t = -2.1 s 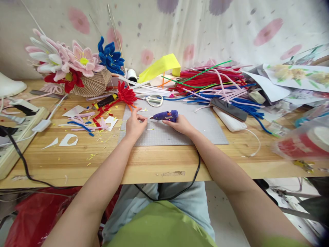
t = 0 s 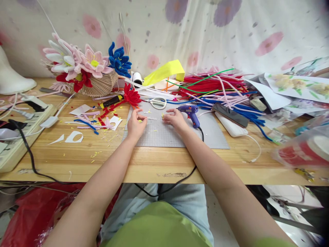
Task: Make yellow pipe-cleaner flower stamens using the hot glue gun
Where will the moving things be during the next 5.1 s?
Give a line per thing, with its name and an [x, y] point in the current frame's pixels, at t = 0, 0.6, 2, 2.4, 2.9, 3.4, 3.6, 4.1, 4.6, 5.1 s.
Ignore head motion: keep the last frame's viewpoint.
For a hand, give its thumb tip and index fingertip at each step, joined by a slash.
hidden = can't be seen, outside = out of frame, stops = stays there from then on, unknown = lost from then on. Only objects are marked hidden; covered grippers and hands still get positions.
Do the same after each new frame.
thin white stamen stick: [147, 119] [151, 118] stops
small yellow fringed strip: [163, 117] [158, 119] [154, 121] [154, 121] [154, 122] [155, 122] [155, 123] [155, 125] [156, 123] [155, 120]
left hand: [146, 119]/[142, 110] [151, 118]/[146, 111] [152, 119]/[146, 112] [153, 120]/[147, 112] [153, 120]/[146, 112] [152, 120]/[147, 112] [150, 117]/[146, 113] [154, 122]/[148, 114] [154, 121]/[148, 113] [152, 117]/[147, 113]
right hand: [164, 116]/[166, 112] [158, 120]/[162, 117] [154, 121]/[158, 118] [154, 122]/[158, 118] [153, 122]/[157, 119] [155, 119]/[159, 116] [155, 119]/[158, 115] [154, 123]/[155, 117] [156, 120]/[157, 113] [156, 121]/[157, 115]

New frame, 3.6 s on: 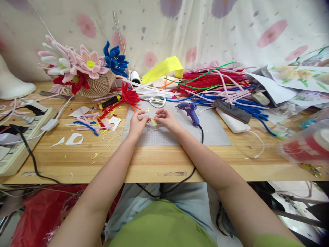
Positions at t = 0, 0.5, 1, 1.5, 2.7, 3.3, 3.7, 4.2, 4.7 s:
small yellow fringed strip: [154, 122] [155, 124] [155, 122] [154, 119] [153, 117] [154, 117] [153, 117] [151, 115] [152, 114]

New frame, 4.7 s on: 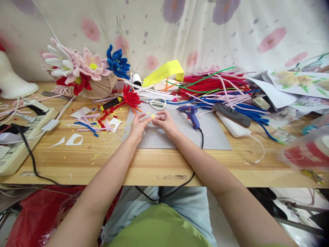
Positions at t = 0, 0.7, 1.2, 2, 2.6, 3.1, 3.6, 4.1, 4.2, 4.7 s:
blue hot glue gun: [190, 112] [190, 112] [190, 112] [190, 112] [190, 112] [190, 112] [190, 112] [190, 112] [189, 112] [178, 114]
left hand: [153, 117]/[145, 115] [152, 118]/[140, 115] [151, 118]/[143, 117] [151, 118]/[140, 116] [152, 117]/[141, 117] [153, 118]/[142, 116] [152, 118]/[142, 116] [151, 118]/[140, 116] stops
right hand: [152, 120]/[158, 115] [152, 119]/[158, 114] [151, 122]/[157, 115] [152, 122]/[157, 115] [152, 122]/[157, 115] [152, 122]/[157, 115] [152, 122]/[157, 115] [188, 123]/[196, 124] [188, 120]/[196, 119] [172, 117]/[173, 119]

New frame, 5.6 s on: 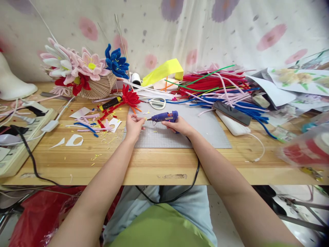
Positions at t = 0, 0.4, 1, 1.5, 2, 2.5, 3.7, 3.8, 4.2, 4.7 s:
blue hot glue gun: [168, 118] [167, 118] [168, 118] [168, 117] [168, 117] [170, 117] [190, 110] stops
thin white stamen stick: [143, 119] [143, 120] [144, 120] [144, 119] [144, 120] [144, 119] [147, 119] [149, 120] [151, 121] [153, 121]
small yellow fringed strip: [145, 119] [145, 120] [146, 120] [146, 119] [147, 120] [146, 119] [149, 119] [151, 120] [153, 122] [155, 121]
left hand: [146, 118]/[136, 116] [146, 118]/[136, 116] [146, 119]/[137, 116] [147, 119]/[138, 117] [148, 120]/[138, 117] [146, 118]/[137, 116] [150, 118]/[140, 117] [151, 119]/[141, 117] [155, 120]/[146, 117] [157, 120]/[148, 115]
right hand: [161, 123]/[166, 125] [160, 123]/[164, 124] [161, 122]/[166, 125] [161, 121]/[168, 125] [161, 122]/[168, 125] [163, 122]/[169, 124] [163, 113]/[167, 104] [151, 122]/[156, 112] [152, 122]/[157, 116] [152, 124]/[157, 117]

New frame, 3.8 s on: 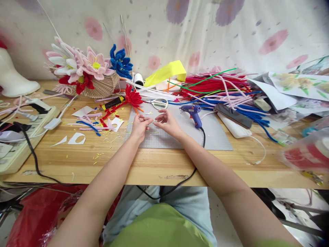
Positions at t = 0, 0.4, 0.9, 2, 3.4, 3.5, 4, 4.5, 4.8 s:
thin white stamen stick: [152, 120] [154, 121] [155, 121] [156, 121] [149, 112] [144, 111] [132, 114] [140, 118] [145, 122]
small yellow fringed strip: [154, 120] [156, 122] [157, 121] [158, 121] [152, 112] [146, 112] [134, 114] [142, 119] [147, 122]
left hand: [153, 119]/[143, 117] [158, 121]/[148, 117] [159, 120]/[151, 115] [161, 121]/[152, 116] [153, 112]/[149, 104] [148, 112]/[143, 104] [133, 114]/[134, 109] [145, 119]/[141, 112] [149, 123]/[142, 110]
right hand: [154, 122]/[158, 112] [155, 122]/[159, 117] [155, 124]/[159, 118] [156, 124]/[160, 119] [162, 126]/[162, 123] [161, 126]/[160, 125] [164, 120]/[163, 119] [166, 117]/[166, 115] [149, 123]/[150, 117]

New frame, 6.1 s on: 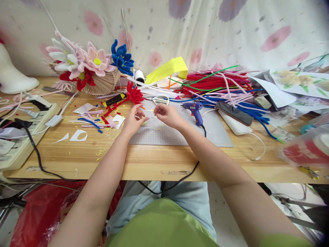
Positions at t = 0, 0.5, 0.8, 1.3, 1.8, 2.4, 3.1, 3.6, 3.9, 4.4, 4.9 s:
left hand: [148, 119]/[143, 105] [134, 109]/[135, 108] [143, 119]/[141, 116] [144, 114]/[145, 109] [156, 115]/[159, 107] [152, 118]/[153, 104] [152, 120]/[155, 107] [154, 117]/[152, 107] [151, 117]/[149, 106] [151, 117]/[150, 103] [159, 121]/[159, 108]
right hand: [157, 115]/[155, 114] [182, 114]/[180, 112] [179, 115]/[184, 116] [183, 115]/[182, 114] [180, 116]/[178, 115] [164, 116]/[159, 110] [164, 114]/[158, 106] [159, 116]/[154, 108] [161, 115]/[157, 107] [168, 112]/[171, 105] [165, 119]/[163, 113]

